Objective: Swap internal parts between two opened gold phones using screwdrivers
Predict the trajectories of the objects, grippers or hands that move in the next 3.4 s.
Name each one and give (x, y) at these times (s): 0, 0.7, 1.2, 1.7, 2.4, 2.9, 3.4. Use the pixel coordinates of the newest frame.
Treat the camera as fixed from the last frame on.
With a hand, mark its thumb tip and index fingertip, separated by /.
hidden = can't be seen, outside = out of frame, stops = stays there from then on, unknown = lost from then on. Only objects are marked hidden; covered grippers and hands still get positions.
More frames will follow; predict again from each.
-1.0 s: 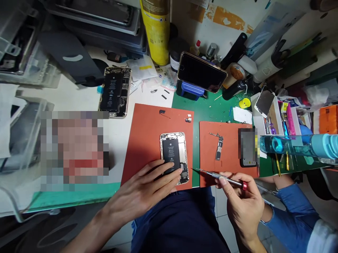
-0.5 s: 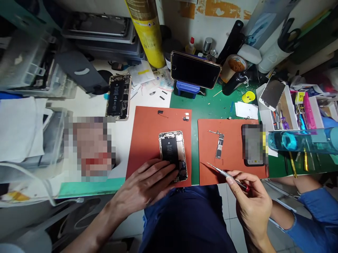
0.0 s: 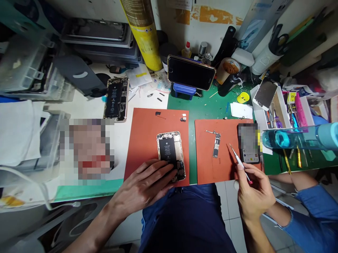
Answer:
silver screwdriver with red cap: (240, 163) (232, 153) (226, 152) stops
opened gold phone with empty board slot: (171, 156) (172, 156) (172, 157) (174, 159) (174, 160) (178, 162) (173, 158)
left hand: (169, 181)/(178, 172) (170, 181)/(178, 172) (160, 181)/(163, 172) (165, 184)/(164, 169) (163, 185)/(164, 171) (168, 189)/(162, 173) (163, 182)/(163, 175)
right hand: (239, 166)/(244, 170) (233, 160)/(233, 159) (195, 176)/(194, 171) (184, 167)/(185, 163) (178, 165)/(177, 167) unknown

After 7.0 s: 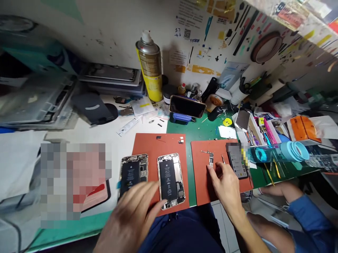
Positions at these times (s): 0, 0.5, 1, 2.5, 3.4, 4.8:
phone logic board: (211, 160) (209, 161) (208, 164) (185, 175) (197, 157) (186, 156)
opened gold phone with empty board slot: (171, 181) (171, 181) (172, 187) stops
left hand: (159, 204)/(160, 187) (165, 180)/(166, 157) (165, 186)/(165, 167) (167, 172)/(170, 169) (167, 170)/(171, 166) (167, 166)/(168, 166)
right hand: (211, 165)/(213, 166) (210, 165)/(211, 165) (204, 168)/(209, 168) (185, 176)/(185, 173) (197, 157)/(196, 159) (185, 154)/(184, 155)

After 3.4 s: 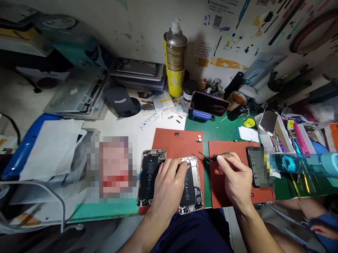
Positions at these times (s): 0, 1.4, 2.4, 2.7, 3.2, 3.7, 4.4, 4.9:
phone logic board: (218, 158) (206, 155) (206, 154) (205, 154) (204, 154) (204, 154) (209, 162) (209, 162)
right hand: (218, 158)/(216, 160) (204, 153)/(203, 155) (207, 151)/(206, 154) (207, 151)/(206, 155) (206, 151)/(207, 155) (207, 151)/(209, 155) (212, 160)/(212, 163) (211, 159)/(211, 162)

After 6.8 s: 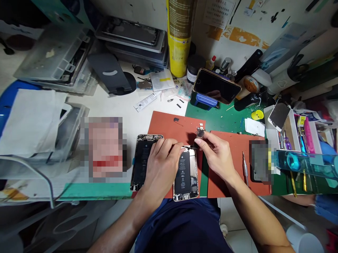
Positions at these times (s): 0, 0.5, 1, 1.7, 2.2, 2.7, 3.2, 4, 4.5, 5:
right hand: (197, 139)/(194, 141) (196, 140)/(191, 141) (192, 139)/(188, 141) (193, 139)/(190, 141) (193, 140)/(190, 142) (193, 143)/(188, 143) stops

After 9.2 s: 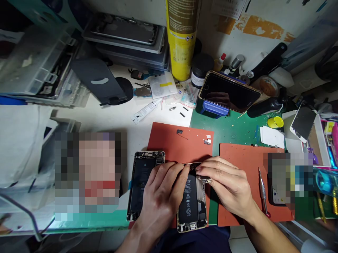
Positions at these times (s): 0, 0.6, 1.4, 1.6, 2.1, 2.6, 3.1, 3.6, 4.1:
phone logic board: (202, 176) (202, 177) (201, 176) (201, 172) (201, 164) stops
right hand: (206, 177)/(193, 174) (207, 177)/(195, 175) (205, 176)/(194, 174) (203, 174)/(195, 171) (200, 167)/(194, 167) stops

